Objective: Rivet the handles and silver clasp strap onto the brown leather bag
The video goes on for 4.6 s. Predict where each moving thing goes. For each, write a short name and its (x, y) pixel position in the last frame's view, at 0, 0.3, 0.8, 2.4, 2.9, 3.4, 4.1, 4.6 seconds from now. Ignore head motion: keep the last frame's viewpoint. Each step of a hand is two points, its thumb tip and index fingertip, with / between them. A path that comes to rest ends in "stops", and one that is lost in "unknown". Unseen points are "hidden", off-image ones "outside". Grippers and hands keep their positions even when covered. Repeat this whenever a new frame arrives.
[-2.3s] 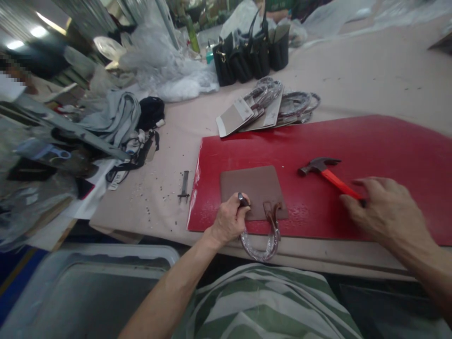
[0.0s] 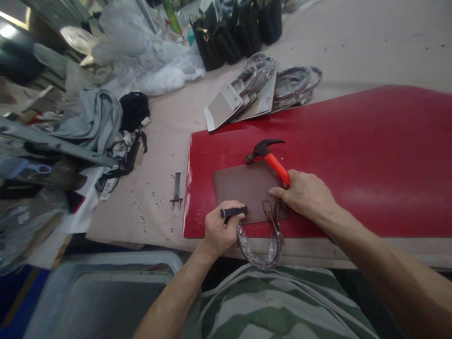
claw hammer with orange and black handle: (284, 176) (284, 176) (284, 175) hidden (358, 227) (342, 188) (370, 212) (370, 212)
flat dark steel punch: (233, 212) (232, 212) (239, 209) (251, 204) (252, 201) (253, 205) (175, 185) hidden
left hand: (240, 211)/(242, 209) (241, 213)/(244, 209) (247, 210)/(249, 207) (251, 210)/(255, 207) (252, 210)/(255, 207) (252, 211)/(256, 208) (185, 188)/(185, 185) (167, 195)/(170, 197)
right hand: (272, 188)/(285, 184) (271, 188)/(285, 185) (271, 189)/(285, 185) (368, 255)/(384, 258) unknown

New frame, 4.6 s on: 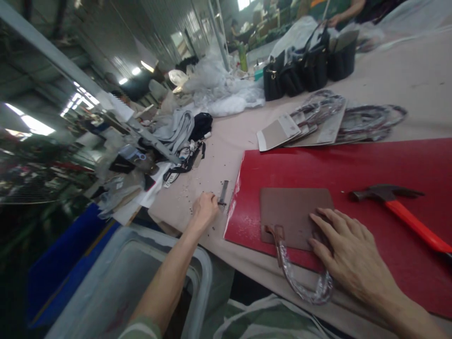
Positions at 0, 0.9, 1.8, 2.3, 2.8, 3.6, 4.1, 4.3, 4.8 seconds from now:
claw hammer with orange and black handle: (427, 234) (427, 234) (427, 234) (427, 234) (427, 234) (427, 234) (431, 256) outside (429, 298)
thin round metal punch: hidden hidden hidden (275, 212) (291, 228) (294, 225) (300, 228) (300, 225) (301, 232)
left hand: (216, 198)/(217, 200) (216, 196)/(214, 198) (227, 201)/(223, 203) (282, 207)/(271, 204) (293, 220)/(289, 219) (297, 230)/(301, 234) stops
right hand: (315, 235)/(312, 216) (315, 234)/(311, 215) (314, 235)/(312, 217) (315, 237)/(312, 218) (315, 238)/(313, 218) (396, 245)/(396, 235) (417, 254)/(427, 269) outside (431, 294)/outside

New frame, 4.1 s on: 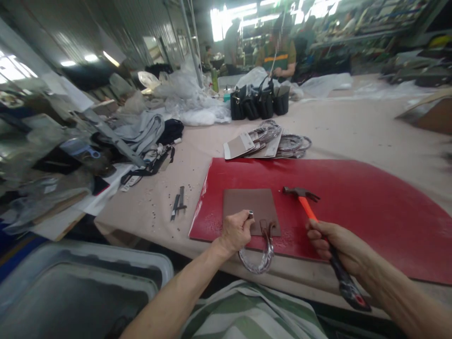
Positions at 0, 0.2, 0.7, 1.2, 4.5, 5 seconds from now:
claw hammer with orange and black handle: (313, 218) (330, 201) (302, 230) (325, 216) stops
thin round metal punch: (251, 216) (251, 214) (251, 219) (251, 216) (196, 194) (196, 194)
left hand: (250, 219)/(253, 221) (250, 218)/(253, 221) (250, 219)/(253, 220) (250, 219)/(253, 220) (158, 237)/(160, 233) (245, 154)/(244, 148)
right hand: (308, 220)/(313, 229) (316, 215)/(323, 232) (307, 233)/(318, 244) (292, 221)/(293, 212) (273, 213)/(273, 208) (280, 214)/(280, 205)

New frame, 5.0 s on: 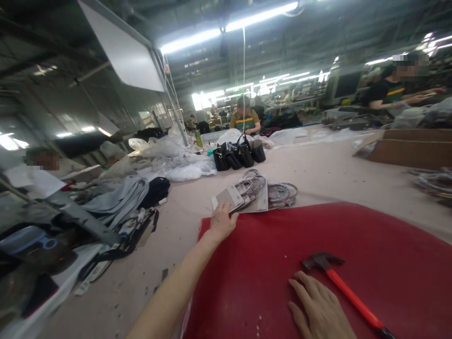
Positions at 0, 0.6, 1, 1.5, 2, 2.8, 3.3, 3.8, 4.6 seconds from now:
brown leather panel with silver clasp strap and handle: (227, 199) (240, 197) (219, 211) (256, 292) (269, 315) (259, 300) stops
two-pronged metal punch with crossbar: (159, 295) (159, 295) (159, 295) (159, 295) (159, 295) (159, 295) (159, 295) (159, 295) (166, 302)
left hand: (235, 213)/(232, 205) (248, 202)/(244, 201) (215, 192)/(216, 194) outside/(245, 338) outside outside (150, 305)/(147, 310) (161, 285)/(154, 295) (178, 309)/(176, 304)
right hand: (295, 299)/(289, 281) (296, 303)/(291, 281) (293, 298)/(289, 280) (295, 297)/(289, 286) (289, 325)/(286, 299) outside/(264, 302) outside/(261, 298) outside/(262, 298) outside/(261, 301)

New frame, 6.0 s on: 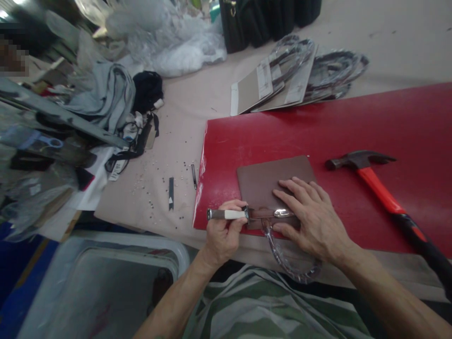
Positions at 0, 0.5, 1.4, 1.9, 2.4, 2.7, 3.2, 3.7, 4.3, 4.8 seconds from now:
brown leather panel with silver clasp strap and handle: (271, 188) (271, 188) (271, 188) (271, 188) (285, 200) (292, 197) (291, 198) (294, 205) (292, 207) (294, 210)
two-pronged metal punch with crossbar: (230, 215) (234, 213) (229, 201) (237, 214) (229, 200) (227, 198) (227, 200) (225, 196) (218, 220) (223, 229)
left hand: (243, 217)/(243, 212) (246, 215)/(247, 212) (243, 207)/(243, 203) (249, 216)/(249, 214) (242, 206)/(242, 201) (240, 206)/(241, 201) (242, 206)/(242, 200) (239, 202)/(240, 201) (240, 228)/(239, 220) (243, 237)/(241, 231)
right hand: (273, 220)/(275, 192) (274, 220)/(275, 193) (326, 235)/(330, 223) (312, 244)/(314, 233) (326, 251)/(322, 241) (307, 255)/(293, 241) (255, 225)/(256, 220) (262, 243)/(265, 249) (267, 250)/(265, 254) (266, 255)/(270, 260)

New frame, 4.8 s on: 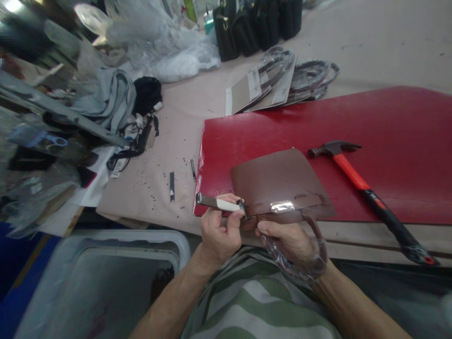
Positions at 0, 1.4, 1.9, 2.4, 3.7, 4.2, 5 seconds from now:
brown leather panel with silver clasp strap and handle: (280, 186) (278, 188) (272, 182) (268, 178) stops
two-pronged metal punch with crossbar: (222, 203) (228, 234) (227, 179) (231, 188) (239, 195) (241, 188) (245, 184)
left hand: (238, 209)/(237, 205) (245, 228)/(244, 221) (237, 189)/(239, 184) (239, 193)/(240, 190) (243, 196)/(246, 194) (244, 194)/(247, 191) (246, 195)/(249, 193)
right hand: (258, 222)/(262, 230) (260, 227)/(266, 240) unknown

